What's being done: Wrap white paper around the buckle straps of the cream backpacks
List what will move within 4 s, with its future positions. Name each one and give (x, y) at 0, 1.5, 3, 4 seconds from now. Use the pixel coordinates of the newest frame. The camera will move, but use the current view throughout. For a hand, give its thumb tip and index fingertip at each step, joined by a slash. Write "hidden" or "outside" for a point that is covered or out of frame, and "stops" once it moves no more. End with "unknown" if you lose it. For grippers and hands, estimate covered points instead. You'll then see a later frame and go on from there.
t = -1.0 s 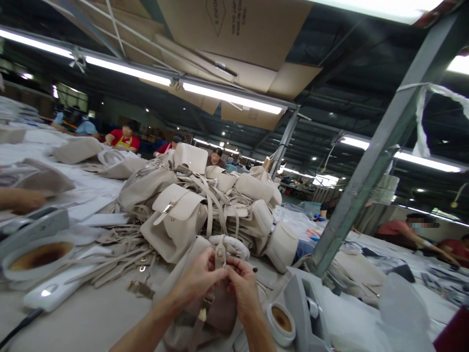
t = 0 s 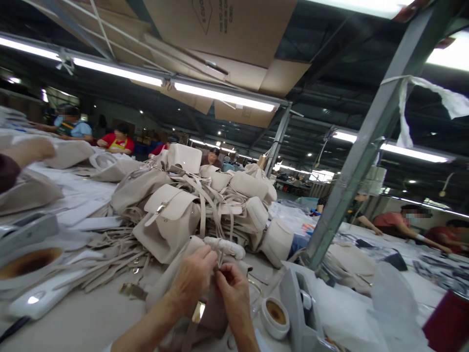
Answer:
cream backpack with gold buckle: (196, 295) (207, 282) (205, 278) (206, 282)
left hand: (212, 262)/(215, 271) (220, 244)/(213, 251) (216, 247)/(213, 255) (214, 251)/(212, 248)
right hand: (215, 270)/(217, 273) (225, 329)/(217, 319) (274, 302)/(279, 302) outside

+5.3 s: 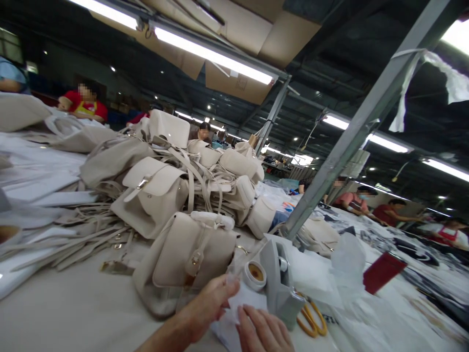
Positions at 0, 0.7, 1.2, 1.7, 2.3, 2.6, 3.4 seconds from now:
cream backpack with gold buckle: (187, 260) (184, 258) (191, 253) (179, 257) (185, 255) (181, 254) (176, 258)
white wrapping paper sheet: (242, 308) (220, 303) (204, 299) (203, 266) (191, 277) (191, 285) (204, 282)
left hand: (241, 286)/(243, 290) (194, 263)/(198, 250) (196, 257)/(191, 257) (195, 260)/(190, 262) (182, 252)/(186, 253) (206, 256)/(205, 263) (217, 249)/(210, 257)

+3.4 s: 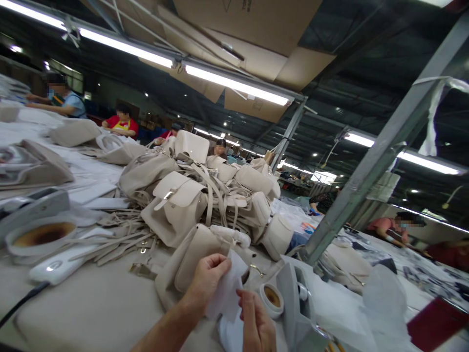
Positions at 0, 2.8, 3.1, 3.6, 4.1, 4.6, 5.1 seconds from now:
white wrapping paper sheet: (227, 286) (221, 285) (218, 284) (225, 267) (223, 268) (220, 297) (218, 288)
left hand: (235, 261)/(228, 269) (231, 264)/(228, 268) (227, 261)/(226, 268) (224, 266)/(230, 253) (226, 260)/(227, 259) (230, 262)/(228, 266) (233, 264)/(229, 268)

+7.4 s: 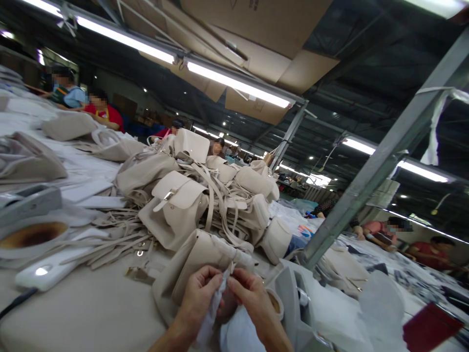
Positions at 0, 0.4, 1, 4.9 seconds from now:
left hand: (226, 272)/(220, 281) (229, 277)/(217, 283) (226, 278)/(214, 279) (165, 232)/(164, 238)
right hand: (226, 278)/(225, 277) (227, 279)/(231, 269) (229, 280)/(225, 266) unknown

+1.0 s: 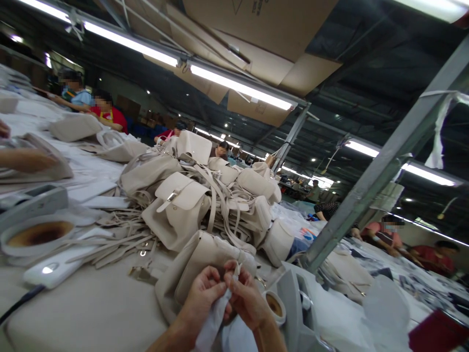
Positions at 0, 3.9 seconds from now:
left hand: (229, 279)/(216, 281) (168, 233)/(167, 239)

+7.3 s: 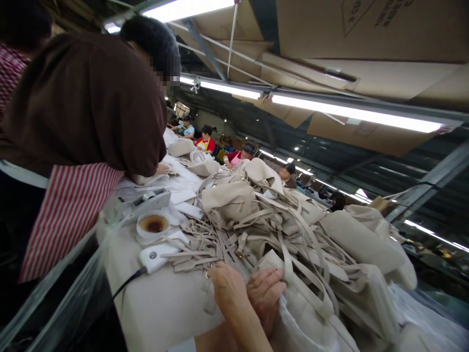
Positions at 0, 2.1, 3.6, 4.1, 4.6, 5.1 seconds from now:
cream backpack with gold buckle: (300, 313) (293, 320) stops
cream strap tag with gold emblem: (210, 288) outside outside outside (288, 351) outside
left hand: (277, 297)/(289, 291) outside outside outside outside outside
right hand: (218, 277)/(207, 282) outside outside/(294, 348) outside outside outside

